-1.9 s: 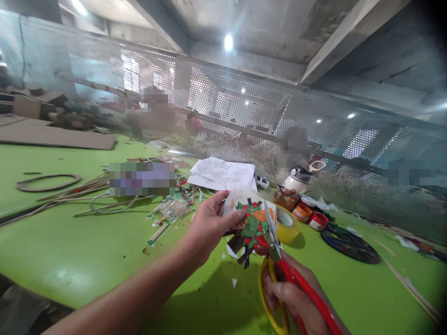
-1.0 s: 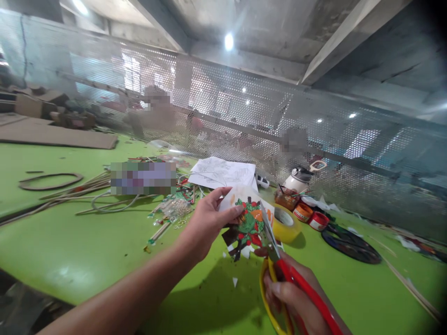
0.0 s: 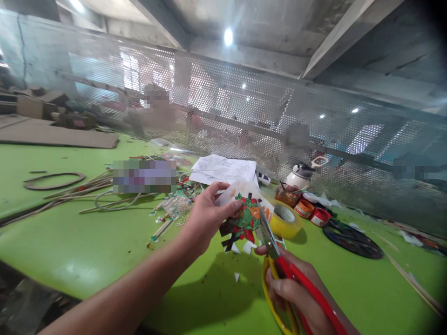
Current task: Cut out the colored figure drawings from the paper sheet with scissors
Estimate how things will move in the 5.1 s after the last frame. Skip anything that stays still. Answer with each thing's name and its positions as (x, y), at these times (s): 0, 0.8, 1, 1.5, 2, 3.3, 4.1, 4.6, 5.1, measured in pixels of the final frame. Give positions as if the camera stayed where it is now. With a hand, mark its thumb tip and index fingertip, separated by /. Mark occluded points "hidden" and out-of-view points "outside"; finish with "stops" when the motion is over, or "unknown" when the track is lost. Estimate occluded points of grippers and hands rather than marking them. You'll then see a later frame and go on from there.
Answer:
scissors with red and yellow handles: (278, 263) (276, 264) (276, 264) (275, 265) hidden (271, 272) stops
paper sheet with colored figure drawing: (244, 217) (241, 213) (241, 213) (240, 212) (239, 210) (235, 210) stops
left hand: (247, 201)/(233, 192) (244, 199)/(229, 180) (244, 199)/(229, 180) (243, 198)/(228, 180) (243, 198)/(227, 178) (243, 198)/(233, 181) stops
right hand: (273, 275)/(257, 247) (270, 281)/(255, 251) (270, 280)/(254, 257) (270, 280)/(254, 259) unknown

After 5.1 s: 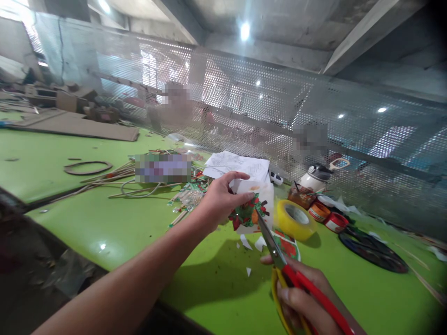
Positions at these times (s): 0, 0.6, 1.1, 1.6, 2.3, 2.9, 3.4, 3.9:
scissors with red and yellow handles: (284, 269) (285, 264) hidden hidden (289, 272) (292, 276) (296, 275) hidden
paper sheet with colored figure drawing: (249, 207) (251, 206) (266, 212) (271, 221) (274, 229) (280, 234) stops
left hand: (258, 195)/(250, 180) (257, 195)/(250, 182) (265, 204)/(257, 196) (268, 215)/(267, 206) (272, 217)/(270, 215) (282, 222)/(272, 217) (283, 223)/(274, 215) (284, 224)/(277, 215)

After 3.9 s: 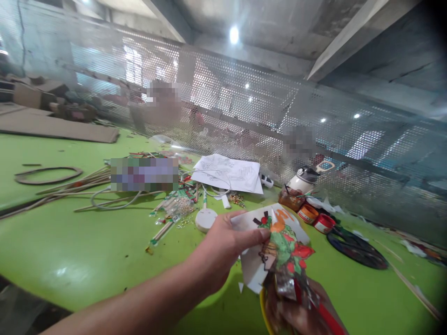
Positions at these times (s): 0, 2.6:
left hand: (279, 237)/(271, 225) (273, 229)/(265, 235)

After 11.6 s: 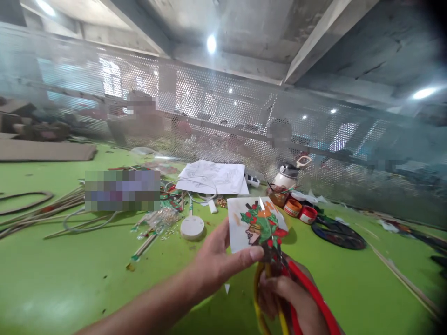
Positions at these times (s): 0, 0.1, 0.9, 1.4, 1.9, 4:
scissors with red and yellow handles: (277, 268) (277, 267) (265, 272) (269, 271) (266, 272) (264, 275)
paper sheet with colored figure drawing: (257, 226) (256, 228) (236, 241) (235, 246) (231, 248) (223, 247)
left hand: (261, 249)/(259, 218) (256, 238)/(258, 224) (239, 220)/(235, 221) (242, 230)/(239, 227) (239, 229)/(237, 229) (231, 229)/(229, 212)
right hand: (264, 275)/(268, 292) (263, 279)/(266, 295) (256, 294)/(255, 302) (256, 293)/(253, 288) (260, 296)/(256, 289) (256, 300)/(242, 277)

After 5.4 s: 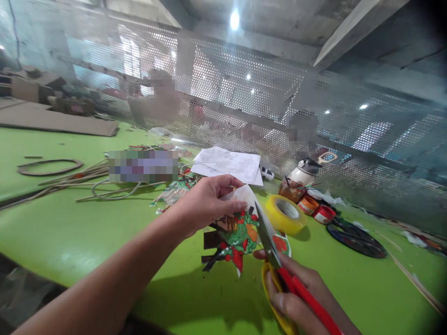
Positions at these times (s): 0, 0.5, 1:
scissors with red and yellow handles: (279, 268) (277, 270) (276, 277)
paper sheet with colored figure drawing: (237, 229) (233, 229) (222, 231)
left hand: (252, 206)/(245, 194) (250, 206)/(245, 196) (249, 199)/(245, 204)
right hand: (269, 288)/(251, 262) (262, 287)/(248, 265) (267, 304)/(249, 275)

